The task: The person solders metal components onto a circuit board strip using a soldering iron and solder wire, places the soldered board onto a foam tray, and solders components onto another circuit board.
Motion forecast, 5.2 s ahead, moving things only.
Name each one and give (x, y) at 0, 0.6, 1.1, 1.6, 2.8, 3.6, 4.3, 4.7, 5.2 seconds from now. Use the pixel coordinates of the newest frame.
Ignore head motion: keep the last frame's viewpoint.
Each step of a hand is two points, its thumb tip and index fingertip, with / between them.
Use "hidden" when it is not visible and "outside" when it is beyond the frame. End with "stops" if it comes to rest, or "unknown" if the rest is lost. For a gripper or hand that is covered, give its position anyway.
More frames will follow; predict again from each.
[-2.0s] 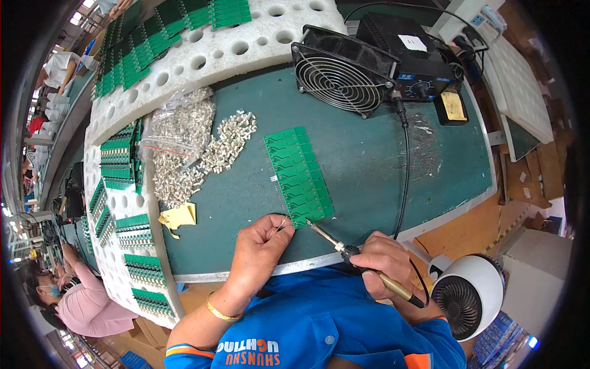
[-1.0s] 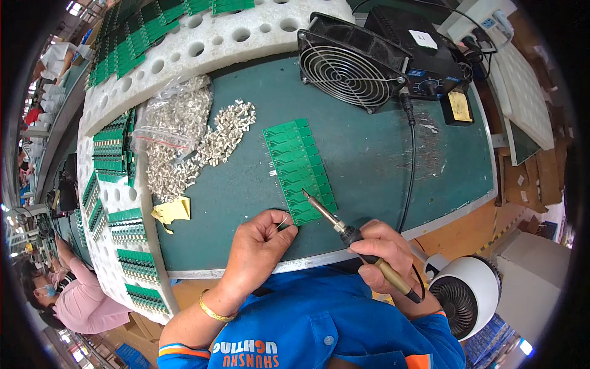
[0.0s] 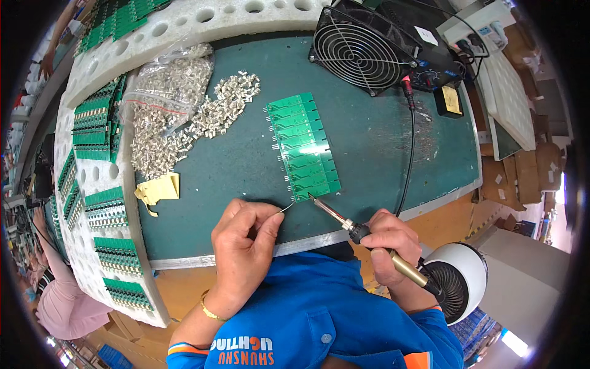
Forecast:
soldering iron: (369, 240) (361, 238) (359, 238) (358, 238) (368, 233) (371, 221) (372, 207) stops
left hand: (279, 215)/(272, 219) (278, 210)/(271, 211) (279, 211)/(273, 214) (279, 212)/(272, 213) (278, 214)/(272, 214) (277, 210)/(276, 204) stops
right hand: (361, 254)/(364, 239) (353, 239)/(357, 228) (351, 237)/(355, 229) (349, 238)/(354, 230) (362, 240)/(365, 231) (362, 233)/(358, 225) (364, 221)/(360, 212) stops

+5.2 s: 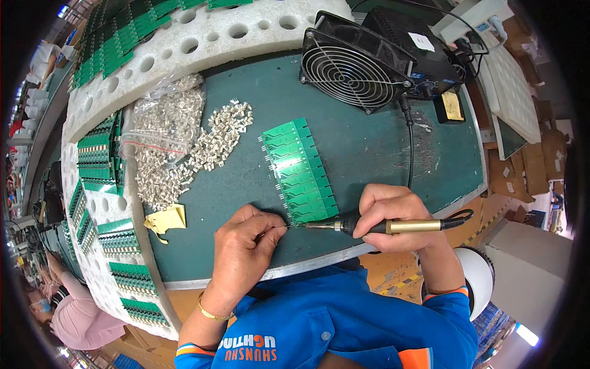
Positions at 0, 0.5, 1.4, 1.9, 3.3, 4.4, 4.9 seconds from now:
soldering iron: (371, 226) (382, 231) (367, 250) (365, 251) (361, 242) (341, 202) (333, 208)
solder wire: (288, 227) (280, 228) (285, 225) (284, 225) (264, 220) (263, 209) (245, 185)
left hand: (281, 231)/(280, 225) (273, 233)/(269, 232) (278, 229)/(273, 230) (278, 229)/(273, 230) (263, 226)/(254, 230) (261, 210)/(273, 204) (246, 187)/(250, 180)
right hand: (365, 240)/(357, 233) (376, 245)/(373, 238) (362, 254)/(357, 240) (351, 259)/(354, 242) (351, 271)/(351, 245) (333, 216)/(326, 207) (326, 221)/(319, 215)

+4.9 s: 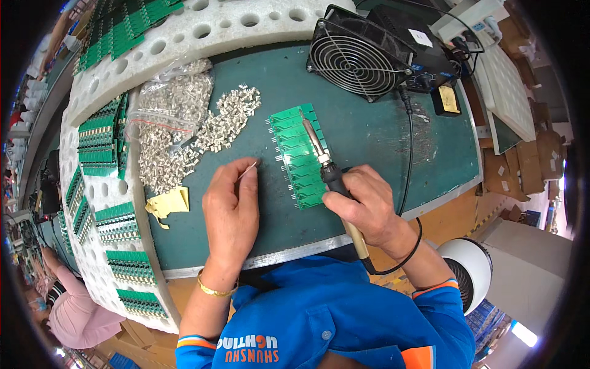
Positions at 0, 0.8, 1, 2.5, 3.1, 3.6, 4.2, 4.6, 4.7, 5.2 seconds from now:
green circuit board strip: (301, 157) (302, 157) (303, 158) (290, 183) (279, 183) (279, 179) (282, 174) (278, 170) (279, 170) (292, 186)
soldering iron: (337, 190) (327, 181) (327, 180) (338, 204) (329, 218) (322, 215) (317, 213) (310, 212) (310, 214) (328, 169)
solder wire: (250, 168) (274, 158) (275, 155) (238, 188) (237, 188) (238, 189) (241, 186) (236, 191) (238, 188) (244, 192)
left hand: (251, 169)/(255, 164) (277, 163)/(271, 156) (276, 161)/(271, 157) (260, 191)/(254, 185) (256, 197)/(246, 180) (258, 198)/(256, 184) (260, 192)/(260, 183) (259, 192)/(255, 180) (260, 193)/(255, 181) (264, 200)/(261, 191)
right hand: (330, 204)/(325, 196) (309, 211)/(313, 186) (307, 212)/(312, 187) (297, 237)/(324, 216) (288, 246)/(310, 233) (291, 239)/(305, 230) (291, 235)/(301, 226) (290, 236)/(293, 228) (290, 239)/(293, 231) (297, 193)/(313, 171)

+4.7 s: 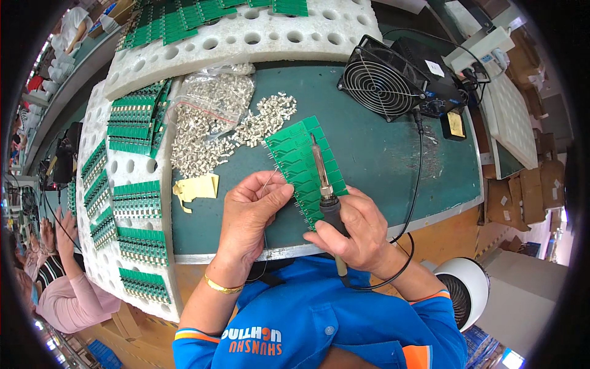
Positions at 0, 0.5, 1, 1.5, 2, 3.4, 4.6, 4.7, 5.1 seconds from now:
green circuit board strip: (307, 170) (317, 185) (303, 182) (300, 186) (299, 185) (302, 193) stops
soldering iron: (331, 210) (352, 170) (336, 162) (326, 167) (322, 171) (360, 203) (353, 224) stops
solder wire: (268, 181) (274, 185) (267, 180) (265, 186) (272, 188) (277, 198) stops
left hand: (289, 187)/(284, 177) (291, 194)/(289, 186) (283, 194)/(278, 177) (282, 197)/(262, 172) (283, 199)/(274, 195) (272, 199)/(276, 207) unknown
right hand: (309, 233)/(316, 222) (321, 191)/(341, 169) (313, 184)/(326, 160) (309, 190)/(318, 163) (307, 192)/(313, 169) (344, 228)/(357, 209) (358, 242)/(348, 226) (358, 240)/(348, 225) (354, 233)/(349, 221)

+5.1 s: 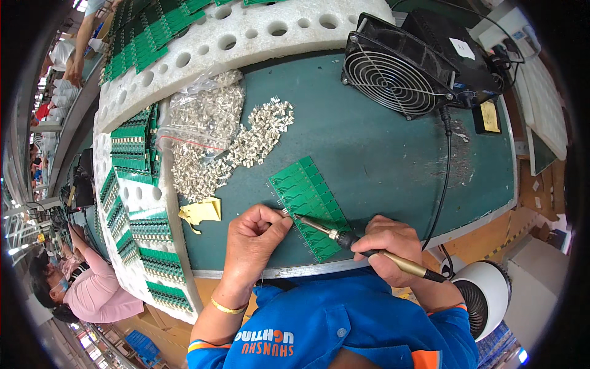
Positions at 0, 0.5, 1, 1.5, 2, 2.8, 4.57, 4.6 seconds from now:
soldering iron: (361, 246) (369, 244) (365, 242) (364, 242) (361, 241) (370, 244) (364, 231) (364, 231)

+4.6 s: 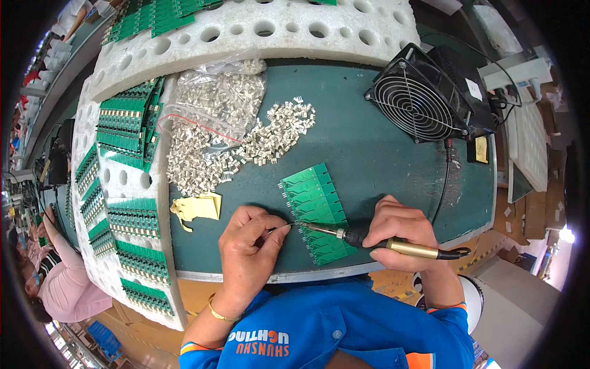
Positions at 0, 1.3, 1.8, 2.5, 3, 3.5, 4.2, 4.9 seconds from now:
green circuit board strip: (318, 213) (318, 213) (316, 215) (315, 213) (302, 190) (296, 148) (269, 174) (263, 182)
soldering iron: (371, 240) (388, 229) (351, 221) (352, 201) (397, 194) (406, 163) (421, 107) (414, 132)
solder wire: (289, 224) (277, 222) (272, 230) (275, 223) (249, 227) hidden hidden hidden
left hand: (285, 231)/(283, 226) (275, 227)/(265, 227) (274, 227)/(277, 219) (277, 223)/(287, 210) (242, 229)/(269, 206) (271, 239)/(259, 186) (225, 221)/(226, 181) (211, 217)/(214, 187)
right hand: (369, 255)/(369, 246) (388, 255)/(388, 235) (335, 249)/(336, 239) (331, 220)/(337, 206) (327, 215)/(368, 195) (320, 189)/(385, 168) (350, 125)/(397, 94) (341, 153)/(391, 129)

